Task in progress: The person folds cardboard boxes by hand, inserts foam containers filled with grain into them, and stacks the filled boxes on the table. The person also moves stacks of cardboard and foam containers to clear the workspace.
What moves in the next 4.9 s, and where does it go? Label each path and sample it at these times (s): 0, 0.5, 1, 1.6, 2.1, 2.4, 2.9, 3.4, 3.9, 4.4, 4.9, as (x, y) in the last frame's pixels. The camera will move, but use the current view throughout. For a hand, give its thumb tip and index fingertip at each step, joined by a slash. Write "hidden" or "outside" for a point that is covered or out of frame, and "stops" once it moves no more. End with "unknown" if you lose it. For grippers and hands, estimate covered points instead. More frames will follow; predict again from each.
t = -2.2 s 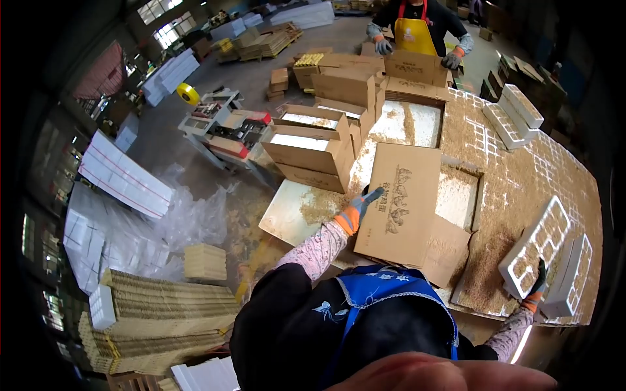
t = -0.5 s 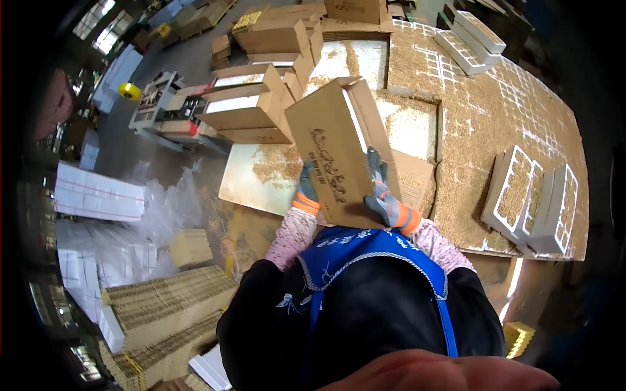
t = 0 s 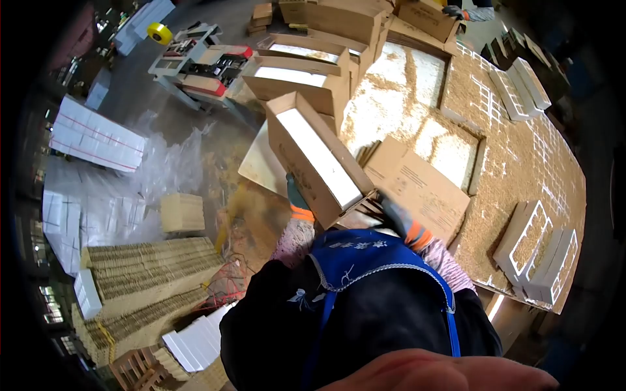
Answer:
printed cardboard box: (315, 158) (266, 140) (283, 126) (293, 127) stops
printed cardboard box: (419, 188) (419, 188) (419, 188) (419, 188) (407, 191) (416, 193) (413, 190) (419, 192) (417, 195) (413, 190) (409, 159)
white foam container of grain: (318, 156) (266, 136) (282, 123) stops
white foam container of grain: (523, 238) (523, 238) (523, 238) (523, 238) (523, 238) (523, 238) (523, 238) (523, 238) (523, 238) (525, 238) (506, 209)
left hand: (288, 172)/(311, 158) (255, 155)/(268, 145) (276, 145)/(277, 149) (258, 126)/(248, 121) (374, 192)/(360, 170) (395, 182)/(388, 173) (409, 185)/(388, 177) (422, 187)/(434, 159) (422, 221)/(452, 192) (422, 218)/(451, 200) (426, 162)/(429, 162)
right hand: (382, 200)/(375, 183) (285, 172)/(285, 157) (310, 132)/(323, 131) (351, 146)/(351, 142) (436, 245)/(442, 238) (490, 224)/(489, 223) (474, 205)/(506, 186) (480, 224)/(471, 213) (499, 227)/(505, 218) (522, 247)/(517, 255) (502, 225)/(502, 221)

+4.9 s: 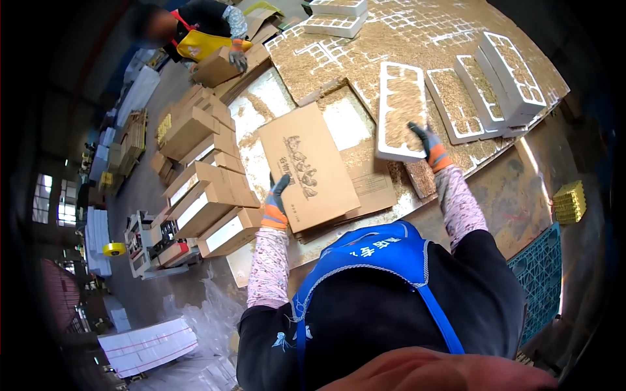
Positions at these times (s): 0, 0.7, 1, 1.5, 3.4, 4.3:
printed cardboard box: (308, 168) (316, 170) (296, 181) (312, 182) (270, 206) (214, 231)
white foam container of grain: (401, 110) (326, 142) (295, 175) (301, 181) (260, 208) (198, 238)
left hand: (287, 179)/(294, 173) (296, 192)/(308, 179) (288, 208)/(295, 189) (337, 201)/(335, 194) (221, 254)/(206, 243) (218, 250)/(217, 244)
right hand: (411, 126)/(415, 119) (352, 186)/(339, 170) (332, 178)/(320, 168) (360, 189)/(352, 183) (307, 187)/(304, 183) (234, 210)/(237, 204)

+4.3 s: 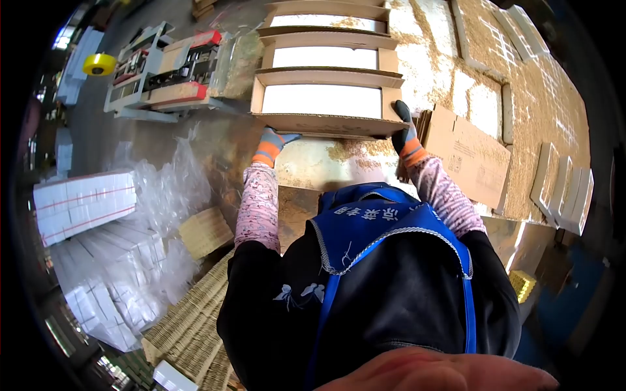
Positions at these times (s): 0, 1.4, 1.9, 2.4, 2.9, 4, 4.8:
printed cardboard box: (467, 156) (506, 180) (511, 177) (518, 179) (511, 174) (516, 158) (539, 159)
white foam container of grain: (545, 178) (545, 178) (545, 178) (545, 178) (547, 175) (537, 184) (541, 143)
left hand: (293, 127)/(284, 115) (469, 161)/(458, 152) (485, 177)/(469, 161) (495, 166)/(508, 148) (494, 191)/(514, 159) (503, 149)/(503, 150) (496, 152)/(501, 145)
right hand: (399, 106)/(394, 98) (538, 182)/(538, 179) (530, 175)/(549, 158) (527, 196)/(524, 187) (540, 194)/(547, 196) (529, 211)/(538, 202) (534, 190)/(541, 173)

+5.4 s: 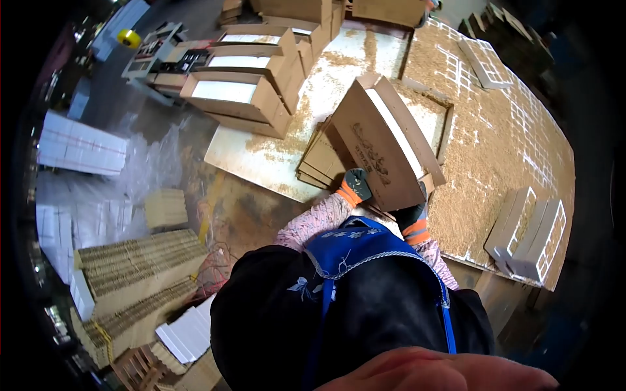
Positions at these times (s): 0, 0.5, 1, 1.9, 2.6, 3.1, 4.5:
printed cardboard box: (384, 142) (381, 124) (354, 87) (337, 75) stops
printed cardboard box: (328, 161) (328, 161) (328, 161) (377, 168) (395, 179) (406, 175) (399, 168)
white foam container of grain: (395, 132) (380, 113) (351, 76) (341, 67) stops
left hand: (364, 168)/(378, 161) (369, 164)/(370, 151) (340, 152)/(336, 128) (328, 178)/(315, 157) (350, 143)/(328, 142) (377, 200)/(393, 162) (361, 174)/(362, 154)
right hand: (419, 188)/(401, 178) (423, 161)/(413, 154) (389, 96)/(385, 97) (400, 219)/(419, 210) (432, 184)/(456, 159) (428, 194)/(422, 186) (422, 189)/(434, 175)

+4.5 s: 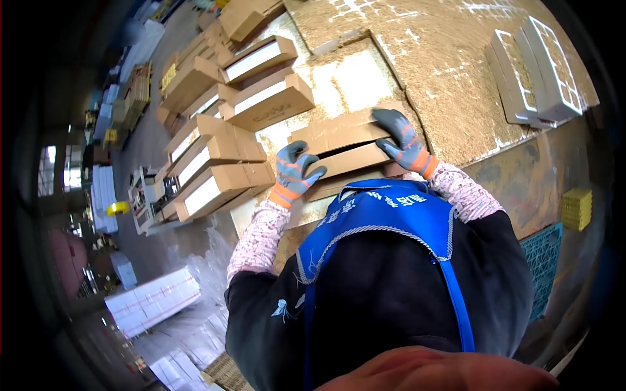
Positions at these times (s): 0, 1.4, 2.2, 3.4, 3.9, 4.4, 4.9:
printed cardboard box: (342, 147) (340, 115) (347, 102) (348, 116) (336, 118) (379, 88) (323, 70)
white foam container of grain: (260, 97) (260, 97) (260, 97) (260, 97) (260, 97) (263, 97) (264, 109)
white foam container of grain: (438, 125) (419, 116) (376, 83) (332, 109) (322, 113) (366, 81) (310, 66)
left hand: (326, 174)/(315, 157) (308, 130)/(320, 126) (316, 124)/(332, 116) (368, 155)/(366, 155) (316, 114)/(299, 118) (261, 104)/(250, 96) (287, 116)/(273, 112)
right hand: (381, 143)/(379, 121) (457, 145)/(457, 136) (401, 127)/(403, 109) (402, 122)/(389, 129) (392, 121)/(388, 118) (438, 105)/(419, 103) (381, 58)/(366, 57)

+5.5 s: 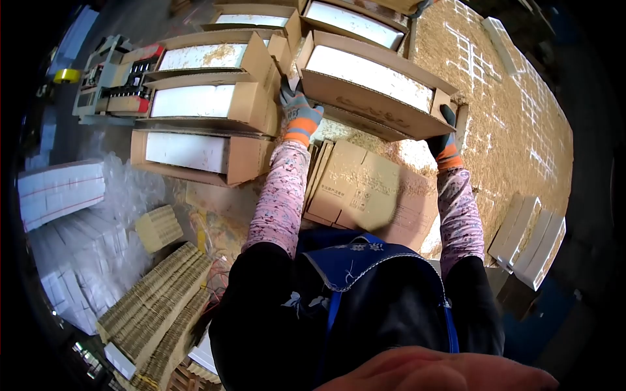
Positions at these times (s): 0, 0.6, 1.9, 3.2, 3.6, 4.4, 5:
printed cardboard box: (374, 86) (365, 89) (357, 78) stops
printed cardboard box: (374, 195) (374, 195) (409, 230) (397, 216) (402, 206) (420, 198) (429, 217)
white foam container of grain: (473, 232) (473, 232) (473, 232) (473, 232) (473, 232) (463, 221) (489, 214)
left hand: (318, 106)/(298, 87) (318, 111)/(289, 99) (350, 228)/(341, 220) (319, 188)/(324, 175) (361, 194)/(354, 171) (398, 190)/(392, 148) (392, 209)/(419, 163)
right hand: (437, 119)/(436, 108) (434, 109)/(425, 101) (466, 233)/(467, 227) (434, 291)/(443, 268) (457, 191)/(446, 191) (466, 253)/(468, 255) (497, 271)/(497, 259)

